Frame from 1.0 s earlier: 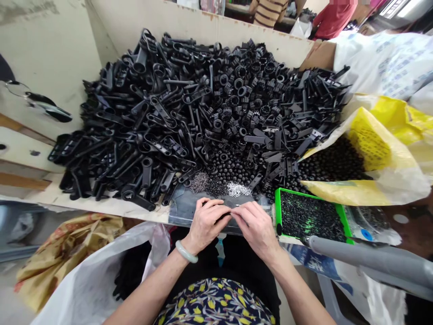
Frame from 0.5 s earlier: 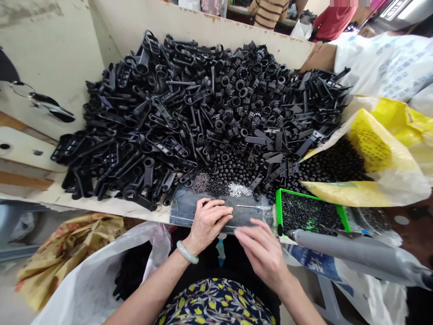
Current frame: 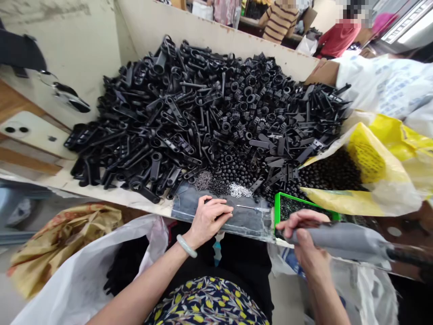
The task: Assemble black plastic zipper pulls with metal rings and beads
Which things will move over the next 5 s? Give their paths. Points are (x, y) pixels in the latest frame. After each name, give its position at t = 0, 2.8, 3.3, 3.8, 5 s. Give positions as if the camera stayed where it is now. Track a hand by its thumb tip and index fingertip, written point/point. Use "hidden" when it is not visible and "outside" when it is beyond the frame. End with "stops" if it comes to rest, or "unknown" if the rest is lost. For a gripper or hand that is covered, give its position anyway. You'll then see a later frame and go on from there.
black plastic pull body with ring end: hidden hidden hidden (190, 187) (175, 189)
left hand: (231, 214)/(233, 212) (183, 174)/(191, 162) (194, 162)/(197, 162) (183, 203)/(194, 199) (175, 199)/(172, 204)
right hand: (291, 222)/(292, 209) (261, 200)/(262, 193) (233, 184)/(232, 185) (217, 186)/(213, 186) (209, 193)/(206, 195)

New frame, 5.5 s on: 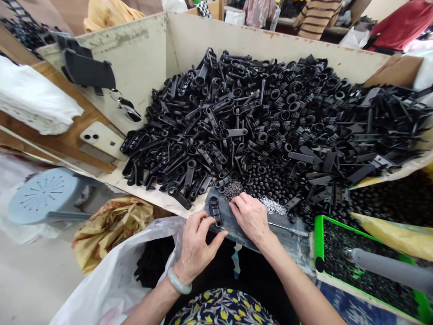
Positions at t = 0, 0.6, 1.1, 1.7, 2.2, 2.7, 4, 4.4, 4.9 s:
left hand: (221, 228)/(216, 220) (213, 218)/(209, 197) (216, 218)/(217, 204) (243, 220)/(245, 220) (243, 226)/(248, 227) (239, 231)/(242, 235) (245, 220)/(246, 225) (248, 222)/(245, 233) (250, 226)/(248, 236)
right hand: (230, 202)/(233, 205) (235, 207)/(238, 213) (253, 219)/(252, 221) (255, 216)/(252, 213) (249, 223)/(247, 229) (248, 229)/(245, 234) (259, 215)/(256, 217) (251, 223)/(247, 223) (251, 233)/(244, 230)

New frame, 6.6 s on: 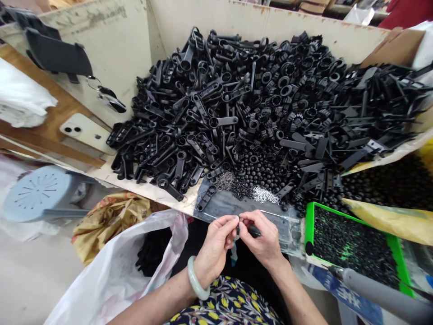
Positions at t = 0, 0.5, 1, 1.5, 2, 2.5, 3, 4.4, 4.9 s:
black plastic pull body with ring end: (206, 199) (206, 199) (209, 194) (227, 221) (229, 227) (231, 225) (231, 224) (231, 222) (230, 220)
left hand: (241, 218)/(240, 226) (232, 215)/(236, 223) (212, 200)/(210, 182) (238, 227)/(234, 216) (240, 227)/(240, 220) (241, 233)/(242, 219) (238, 233)/(240, 216) (234, 234)/(235, 212) (235, 235)/(233, 211)
right hand: (242, 224)/(239, 218) (244, 221)/(241, 219) (242, 225)/(239, 222) (237, 227)/(234, 225) (240, 227)/(237, 225) (239, 228)/(234, 224) (239, 228)/(234, 223) (235, 226)/(233, 222) (239, 222)/(234, 227)

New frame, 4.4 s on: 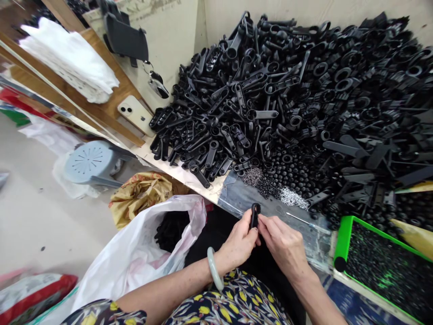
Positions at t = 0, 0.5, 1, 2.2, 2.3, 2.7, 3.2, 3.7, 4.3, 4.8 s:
black plastic pull body with ring end: (254, 218) (254, 217) (251, 219) (266, 216) (267, 217) (271, 225) (268, 217) (270, 205) (274, 209) (279, 214)
left hand: (258, 230)/(259, 209) (260, 232)/(258, 208) (259, 231)/(260, 214) (274, 226)/(268, 204) (272, 227)/(266, 204) (279, 230)/(273, 212) (276, 215)/(270, 206) (286, 213)/(272, 196) (281, 208)/(281, 200) (285, 216)/(283, 208)
right hand: (262, 223)/(258, 218) (263, 220)/(257, 223) (264, 236)/(254, 217) (273, 216)/(276, 192) (272, 217)/(275, 193) (301, 217)/(299, 195) (335, 198)/(329, 193) (286, 238)/(291, 231) (284, 239)/(288, 225) (281, 238)/(286, 226)

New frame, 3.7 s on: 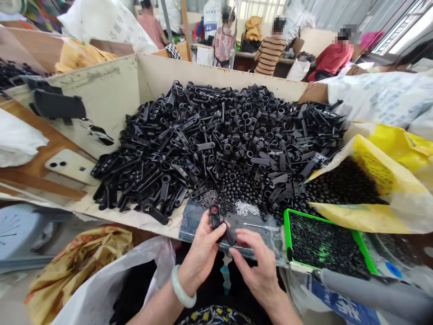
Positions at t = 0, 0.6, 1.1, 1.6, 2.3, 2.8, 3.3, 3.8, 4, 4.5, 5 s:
black plastic pull body with ring end: (216, 221) (218, 224) (220, 226) (220, 231) (218, 234) (213, 245) (215, 233) (223, 229) (225, 230) stops
flat black plastic cover plate: (229, 236) (227, 240) (227, 242) (223, 241) (226, 236) (219, 245) (220, 233) (227, 229) (231, 231) (236, 235) (235, 234)
left hand: (228, 223)/(221, 212) (223, 220)/(226, 213) (226, 226)/(228, 220) (226, 225)/(230, 226) (225, 234)/(228, 234) (212, 251)/(214, 245) (216, 221)/(219, 222) (223, 218)/(223, 223) (231, 222)/(232, 224) (232, 230)/(239, 227) (231, 233)/(237, 226)
right hand: (236, 247)/(236, 238) (233, 248)/(230, 234) (230, 249)/(224, 235) (227, 252)/(227, 240) (225, 243)/(222, 229) (224, 248)/(220, 242) (224, 239)/(221, 232) (228, 235)/(224, 231) (230, 235)/(228, 228) (262, 233)/(257, 228) (266, 218)/(264, 217)

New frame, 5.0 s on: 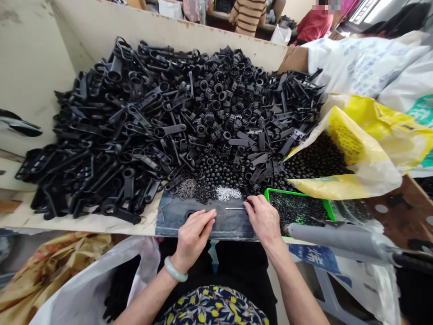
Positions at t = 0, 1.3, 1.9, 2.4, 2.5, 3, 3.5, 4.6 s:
flat black plastic cover plate: (216, 221) (205, 217) (203, 216) (206, 217) (206, 219) (207, 223) stops
left hand: (211, 221)/(217, 214) (195, 205)/(198, 201) (186, 202)/(191, 199) (198, 216)/(202, 206) (204, 220)/(205, 206) (205, 225)/(214, 211) (204, 224)/(211, 214) (208, 220)/(213, 214)
right hand: (247, 200)/(246, 199) (213, 221)/(211, 219) (217, 219)/(209, 212) (210, 217)/(208, 212) (210, 216)/(209, 216) (208, 219)/(210, 221) (209, 219)/(208, 219) (210, 216)/(210, 218)

